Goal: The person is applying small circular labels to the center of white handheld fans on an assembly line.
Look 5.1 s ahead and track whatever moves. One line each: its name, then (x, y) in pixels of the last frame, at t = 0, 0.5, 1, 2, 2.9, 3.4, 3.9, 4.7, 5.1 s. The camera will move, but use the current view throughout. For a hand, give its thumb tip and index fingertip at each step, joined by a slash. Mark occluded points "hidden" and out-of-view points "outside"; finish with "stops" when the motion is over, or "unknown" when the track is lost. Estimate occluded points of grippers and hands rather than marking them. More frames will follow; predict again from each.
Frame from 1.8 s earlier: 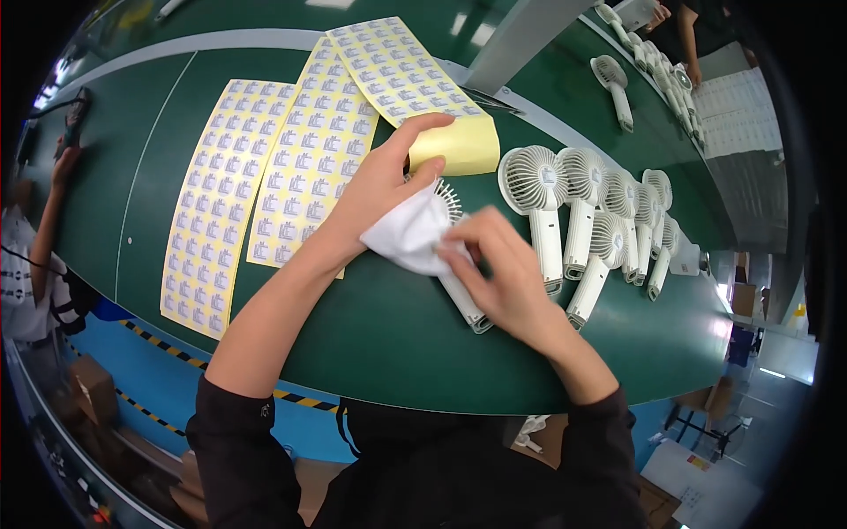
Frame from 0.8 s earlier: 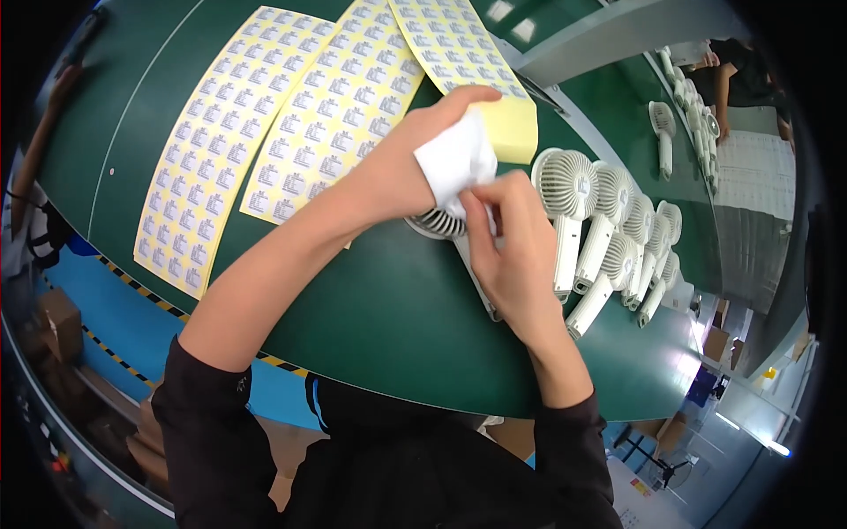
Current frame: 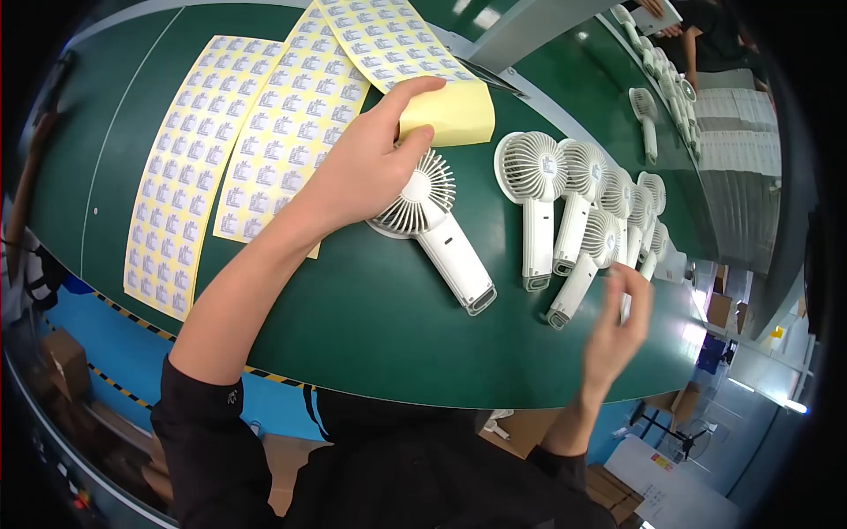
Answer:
yellow label sheet: (413, 66) (390, 47) (394, 44) (406, 33) (400, 29) (397, 30) (447, 49) (431, 60) (401, 50)
white handheld fan: (434, 227) (465, 207) (505, 198) (481, 183) (485, 181) (479, 180) (418, 250) stops
left hand: (427, 131)/(438, 90) (398, 70)/(403, 50) (400, 79)/(399, 55) (397, 93)/(395, 61) (404, 91)/(406, 66) (399, 88)/(404, 66) (427, 117)/(438, 81) (434, 121)/(439, 99) (419, 83)/(418, 57)
right hand: (607, 281)/(615, 270) (450, 259)/(453, 224) (488, 239)/(464, 218) (462, 239)/(490, 202) (514, 233)/(530, 193) (509, 231)/(524, 189) (504, 190)/(515, 177) (473, 129)/(482, 103) (467, 203)/(473, 195)

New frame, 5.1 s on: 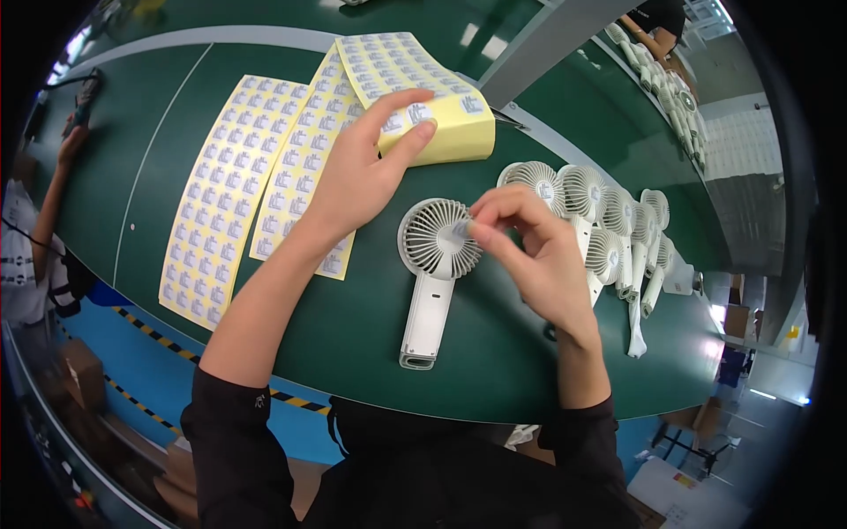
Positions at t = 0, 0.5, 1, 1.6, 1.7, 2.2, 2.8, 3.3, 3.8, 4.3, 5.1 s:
yellow label sheet: (418, 95) (417, 97) (415, 94) (373, 84) (380, 81) (389, 80) (393, 86) (411, 94) (413, 97) (415, 96) (405, 93)
white handheld fan: (435, 272) (435, 272) (435, 272) (555, 166) (584, 114) (573, 50) stops
white handheld fan: outside outside outside outside outside (473, 1) (577, 60) (691, 194) (625, 186) (607, 185) (568, 184)
left hand: (435, 125)/(433, 100) (436, 127)/(431, 100) (432, 125)/(428, 98) (402, 120)/(394, 95) (407, 121)/(398, 97) (419, 130)/(408, 103) (423, 138)/(416, 111) (420, 136)/(419, 107) (421, 142)/(438, 126) stops
right hand: (480, 229)/(485, 221) (463, 239)/(473, 234) (462, 227)/(475, 209) (541, 157)/(583, 111) (565, 100)/(597, 80) (465, 8)/(481, 32) (566, 52)/(562, 55) (611, 200)/(592, 191) (572, 225)/(547, 194) (559, 232)/(539, 199) (539, 226)/(526, 201)

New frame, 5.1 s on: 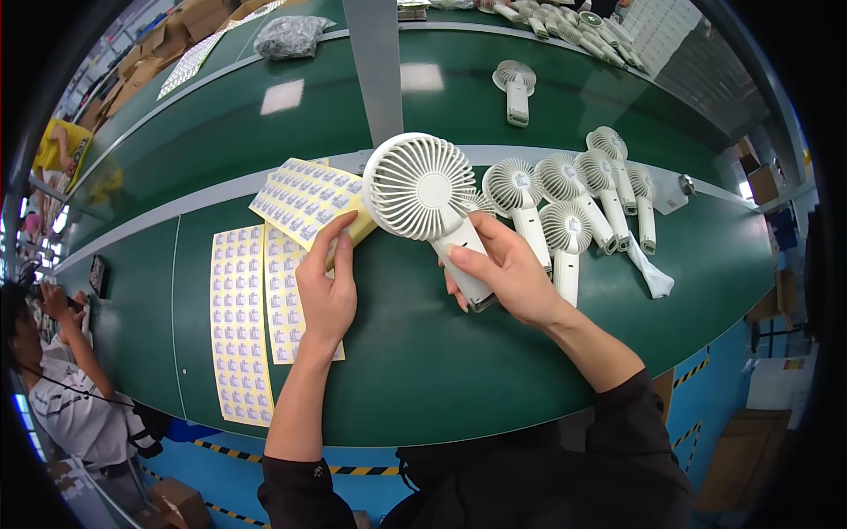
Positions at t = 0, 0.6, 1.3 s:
yellow label sheet: (312, 205) (307, 191) (355, 196)
white handheld fan: (434, 214) (417, 273) (420, 311)
left hand: (345, 236)/(353, 217) (322, 223)/(311, 201) (378, 245)/(371, 222)
right hand: (452, 252)/(440, 234) (430, 299)/(442, 295) (392, 239)/(393, 224)

